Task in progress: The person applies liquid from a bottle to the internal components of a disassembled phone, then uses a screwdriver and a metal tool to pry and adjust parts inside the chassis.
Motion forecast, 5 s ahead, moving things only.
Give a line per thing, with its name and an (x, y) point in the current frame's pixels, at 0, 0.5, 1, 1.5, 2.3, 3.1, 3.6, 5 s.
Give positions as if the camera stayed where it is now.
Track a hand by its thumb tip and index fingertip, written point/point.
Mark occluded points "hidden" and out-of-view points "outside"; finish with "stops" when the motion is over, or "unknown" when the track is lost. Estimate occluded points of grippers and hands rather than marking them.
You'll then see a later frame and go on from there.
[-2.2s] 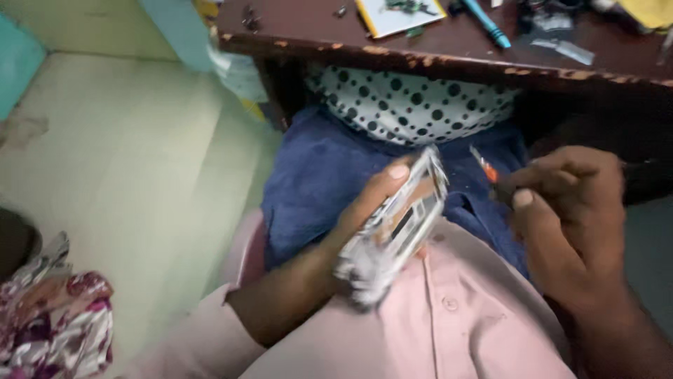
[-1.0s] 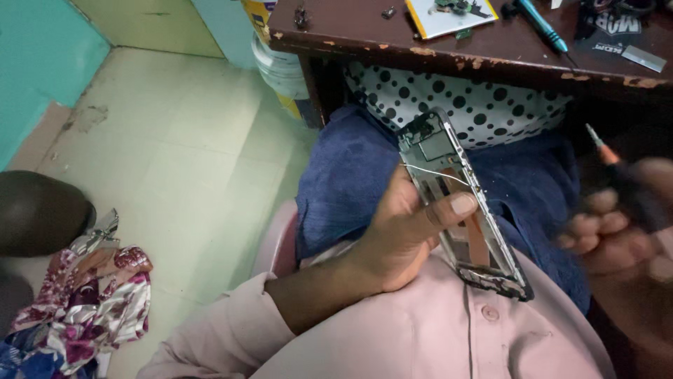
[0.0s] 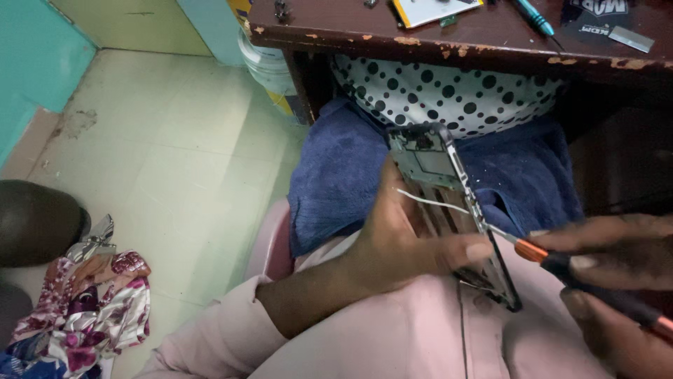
disassembled phone chassis: (454, 216) (443, 207) (451, 215) (452, 214) (446, 214) (447, 216) (448, 216) (456, 216)
black and orange screwdriver: (589, 284) (533, 296) (546, 297) (562, 295) (530, 293) (527, 294) (526, 291) (568, 235)
small black flex strip with yellow dots: hidden hidden hidden hidden (474, 217) (480, 222) (483, 223) (490, 200)
right hand: (555, 279)/(540, 251) (529, 277)/(500, 260) (550, 297)/(526, 255) (539, 278)/(518, 247) (536, 288)/(524, 261) (517, 300)/(548, 274) (510, 292)/(532, 262) (504, 216)/(514, 180)

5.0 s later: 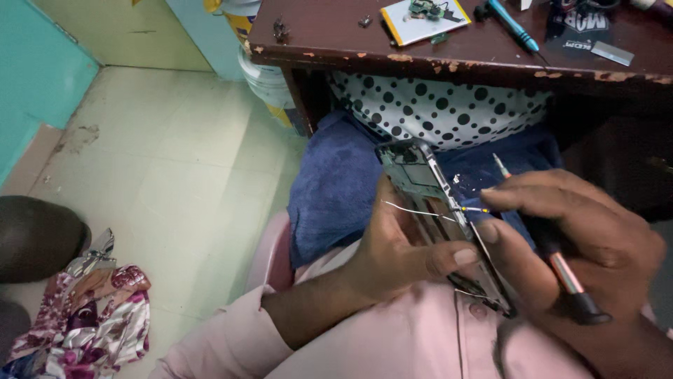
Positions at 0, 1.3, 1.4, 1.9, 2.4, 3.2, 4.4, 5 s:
disassembled phone chassis: (444, 225) (428, 191) (429, 192) (429, 192) (424, 193) (413, 184) (409, 196) (395, 189)
black and orange screwdriver: (547, 242) (448, 25) (449, 28) (457, 19) (522, 221) (534, 250) (516, 211) (497, 243)
left hand: (467, 250)/(435, 168) (437, 186)/(405, 153) (437, 186)/(408, 154) (436, 190)/(403, 155) (436, 198)/(404, 153) (360, 166)/(437, 148) (365, 175)/(438, 168) (350, 180)/(413, 152)
right hand: (488, 225)/(495, 191) (428, 11)/(432, 4) (429, 15)/(433, 7) (450, 5)/outside (490, 214)/(489, 186) (485, 240)/(475, 223) (474, 192)/(475, 177) (453, 232)/(457, 220)

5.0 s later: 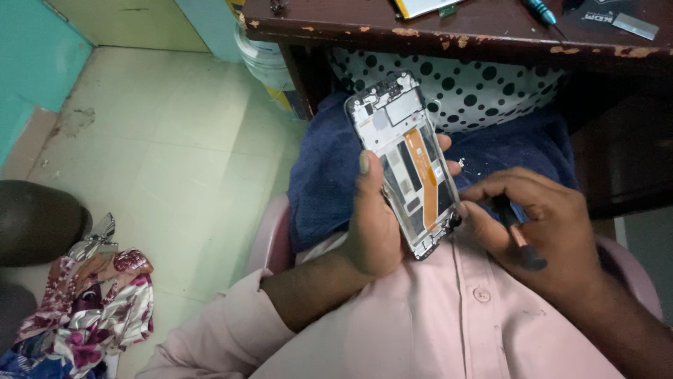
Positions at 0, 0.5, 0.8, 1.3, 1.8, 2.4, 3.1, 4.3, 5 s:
disassembled phone chassis: (405, 166) (414, 170) (416, 171) (420, 176) (419, 166) (430, 163) (436, 162) (415, 178) (417, 180)
black and orange screwdriver: (510, 221) (490, 228) (493, 225) (516, 230) (466, 235) (459, 232) (476, 244) hidden hidden
left hand: (358, 156)/(424, 129) (373, 164)/(440, 139) (374, 163)/(442, 139) (366, 152)/(451, 163) (379, 169)/(446, 156) (400, 189)/(454, 162) (406, 205)/(440, 151) (379, 149)/(441, 146) (382, 151)/(441, 150)
right hand: (464, 211)/(469, 199) (451, 220)/(462, 212) (450, 216)/(463, 201) (473, 193)/(471, 182) (418, 232)/(425, 182) (423, 213)/(437, 206) (429, 218)/(438, 188) (552, 19)/outside (544, 9)/outside

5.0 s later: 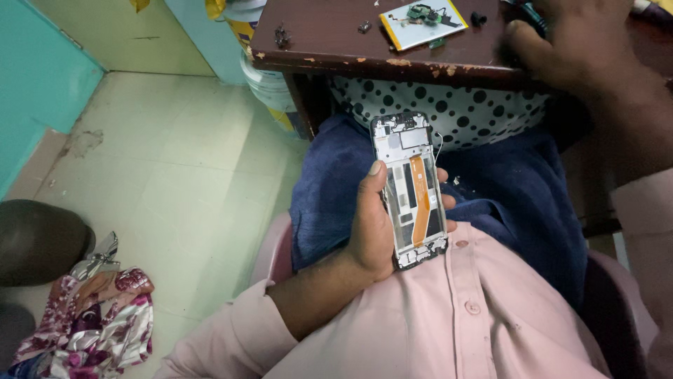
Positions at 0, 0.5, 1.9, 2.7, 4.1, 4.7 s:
disassembled phone chassis: (409, 191) (406, 187) (432, 174) (409, 187) (419, 186) (421, 188)
clear plastic film: (411, 202) (408, 199) hidden (409, 201) (426, 200) (435, 202)
left hand: (375, 163)/(431, 162) (364, 162)/(425, 156) (409, 201)/(436, 149) (369, 173)/(434, 151) (413, 196)/(443, 164) (412, 194)/(446, 157)
right hand: (524, 32)/(540, 2) (549, 39)/(551, 13) (432, 218)/(428, 216) (422, 209)/(423, 228) (421, 223)/(418, 233) (429, 218)/(425, 236)

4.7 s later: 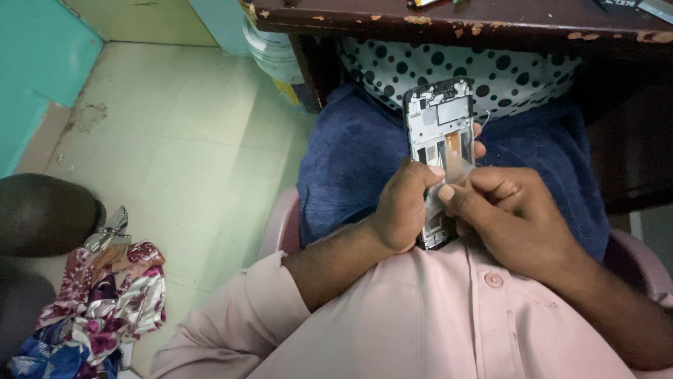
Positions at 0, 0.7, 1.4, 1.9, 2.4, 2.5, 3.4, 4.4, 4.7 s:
disassembled phone chassis: (441, 162) (435, 159) (439, 157) (453, 157) (456, 157) (457, 158) (449, 163) stops
clear plastic film: (455, 177) (444, 182) (449, 181) (458, 179) (468, 168) (466, 171) (460, 193) stops
left hand: (431, 168)/(469, 129) (431, 162)/(465, 127) (438, 173)/(468, 130) (452, 176)/(477, 137) (450, 196)/(468, 134) (453, 194)/(473, 132) (448, 177)/(483, 150) (445, 180)/(479, 151) (442, 180)/(479, 151)
right hand: (448, 194)/(443, 213) (454, 199)/(457, 196) (456, 192)/(467, 166) (463, 179)/(466, 179) (461, 177)/(461, 158) (463, 175)/(466, 170) (468, 171)/(470, 189) (474, 175)/(473, 198) (477, 176)/(479, 201)

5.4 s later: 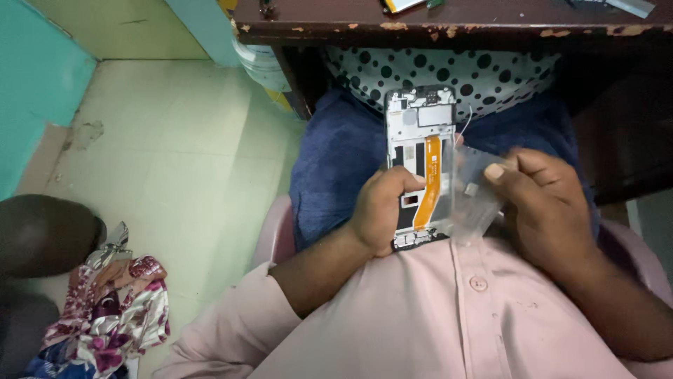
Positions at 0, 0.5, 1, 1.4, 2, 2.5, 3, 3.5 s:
disassembled phone chassis: (421, 168) (416, 164) stops
clear plastic film: (476, 194) (467, 182) (467, 175) (456, 180) (466, 176) (465, 179) (461, 177) hidden
left hand: (414, 180)/(450, 148) (409, 173)/(449, 139) (403, 156)/(446, 133) (407, 158)/(444, 132) (402, 153)/(445, 132) (400, 154)/(440, 132) (392, 152)/(439, 128) (400, 153)/(434, 146)
right hand: (493, 171)/(500, 191) (474, 159)/(483, 178) (479, 155)/(474, 165) (480, 168)/(459, 184) (472, 157)/(466, 178) (478, 168)/(466, 153) (467, 189)/(456, 144) (470, 182)/(456, 176)

